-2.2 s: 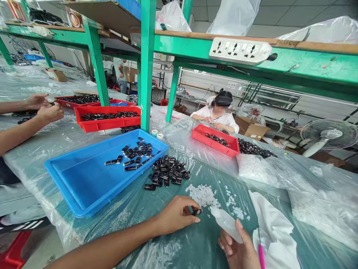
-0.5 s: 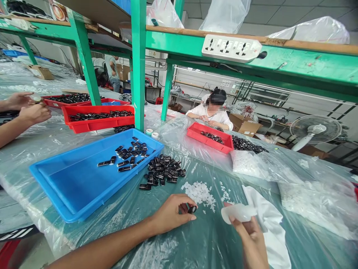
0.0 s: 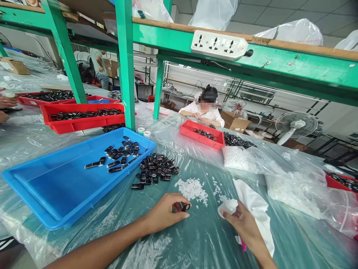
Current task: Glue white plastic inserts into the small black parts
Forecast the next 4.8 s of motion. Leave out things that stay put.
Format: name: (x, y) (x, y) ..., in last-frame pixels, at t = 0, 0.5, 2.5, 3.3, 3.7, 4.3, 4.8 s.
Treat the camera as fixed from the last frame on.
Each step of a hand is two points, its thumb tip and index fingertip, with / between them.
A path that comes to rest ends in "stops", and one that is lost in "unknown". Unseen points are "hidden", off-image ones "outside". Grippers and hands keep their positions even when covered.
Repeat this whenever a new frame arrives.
pink-handled pick tool: (243, 244) hidden hidden hidden (256, 230) (252, 235) (252, 235)
small black plastic part: (183, 207) (184, 210) (188, 225) (186, 216) (180, 194) (178, 191) (182, 199)
left hand: (190, 216)/(192, 209) (191, 219)/(194, 212) (190, 236)/(199, 229) (191, 226)/(197, 219) (186, 200)/(188, 197) (185, 196)/(186, 195) (187, 204)/(191, 200)

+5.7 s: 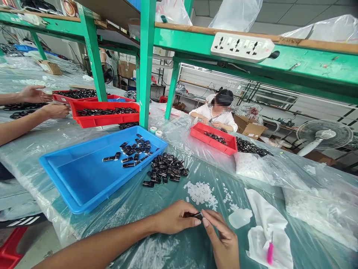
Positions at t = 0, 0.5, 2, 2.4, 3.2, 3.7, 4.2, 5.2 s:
small black plastic part: (197, 216) (199, 210) (200, 218) (201, 217) (198, 215) (168, 158) hidden hidden
left hand: (204, 223)/(190, 227) (204, 217)/(200, 225) (207, 226)/(204, 233) (206, 222)/(199, 233) (204, 221)/(196, 230) (172, 161)/(174, 153) (169, 180)/(173, 175) (193, 186)/(193, 188)
right hand: (205, 220)/(202, 209) (211, 215)/(205, 205) (208, 219)/(205, 212) (207, 224)/(204, 213) (205, 222)/(202, 211) (210, 222)/(205, 214) (207, 225)/(201, 216) (207, 231)/(200, 220)

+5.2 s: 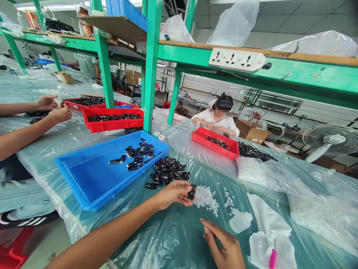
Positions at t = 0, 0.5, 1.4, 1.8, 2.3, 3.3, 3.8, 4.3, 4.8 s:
translucent glue bottle: (241, 221) (241, 221) (242, 222) (242, 222) (242, 221) (240, 220) (234, 220) (232, 215) (231, 218)
small black plastic part: (192, 192) (183, 193) (186, 196) (188, 192) (189, 186) (186, 184) (187, 181) (188, 190) (194, 206)
left hand: (193, 187)/(194, 190) (193, 194)/(192, 197) (189, 188)/(196, 192) (191, 189)/(195, 189) (190, 190)/(189, 184) (189, 188)/(187, 183) (188, 186)/(184, 180) (191, 189)/(191, 187) (199, 215)/(198, 210)
right hand: (207, 232)/(201, 222) (225, 224)/(220, 215) (239, 221)/(249, 211) (236, 221)/(240, 219) (237, 220)/(241, 214) (234, 219)/(240, 224) (227, 219)/(233, 216) (226, 215)/(225, 208) (229, 218)/(228, 204)

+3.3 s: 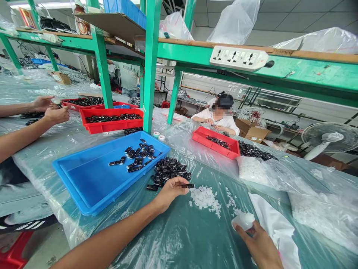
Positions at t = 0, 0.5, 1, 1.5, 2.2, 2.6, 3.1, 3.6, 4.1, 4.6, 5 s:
translucent glue bottle: (243, 221) (237, 221) (235, 216) (234, 220) (228, 221) (222, 224) (222, 228) stops
small black plastic part: (188, 186) (189, 183) (191, 192) (197, 208) (198, 215) stops
left hand: (191, 190)/(189, 185) (190, 188)/(186, 182) (193, 191)/(194, 188) (203, 217)/(201, 212) (203, 226)/(203, 215) (202, 224)/(202, 215) (201, 225)/(202, 218) (201, 226)/(202, 219) (201, 228)/(198, 219) (201, 222)/(204, 220) (201, 221)/(205, 217)
right hand: (237, 221)/(243, 225) (230, 221)/(236, 217) (230, 217)/(229, 209) (233, 221)/(232, 206) (234, 219)/(230, 228) (224, 219)/(219, 216) (220, 223)/(222, 220) (220, 223)/(222, 220) (219, 226)/(221, 222) (218, 229)/(221, 223) (221, 225)/(222, 221)

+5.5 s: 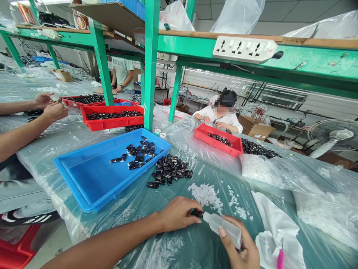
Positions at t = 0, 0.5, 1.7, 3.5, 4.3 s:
translucent glue bottle: (224, 229) (229, 228) hidden hidden (231, 224)

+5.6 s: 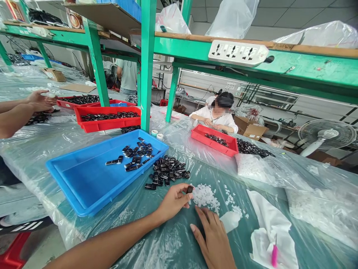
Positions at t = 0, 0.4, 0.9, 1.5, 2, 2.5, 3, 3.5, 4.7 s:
small black plastic part: (189, 190) (191, 194) (201, 215) (202, 219) (199, 220) (193, 207) (194, 208) (197, 215) (201, 219)
left hand: (195, 194)/(195, 192) (197, 199)/(197, 196) (206, 224)/(207, 224) (207, 228)/(205, 235) (206, 227)/(198, 234) (199, 210)/(193, 219) (203, 214)/(200, 220) (206, 223)/(207, 223) (206, 225)/(203, 235)
right hand: (194, 225)/(195, 208) (195, 220)/(196, 206) (213, 220)/(212, 215) (211, 224)/(207, 220) (207, 232)/(203, 222) (206, 221)/(205, 209) (206, 218)/(204, 208) (212, 218)/(207, 214) (210, 228)/(206, 219)

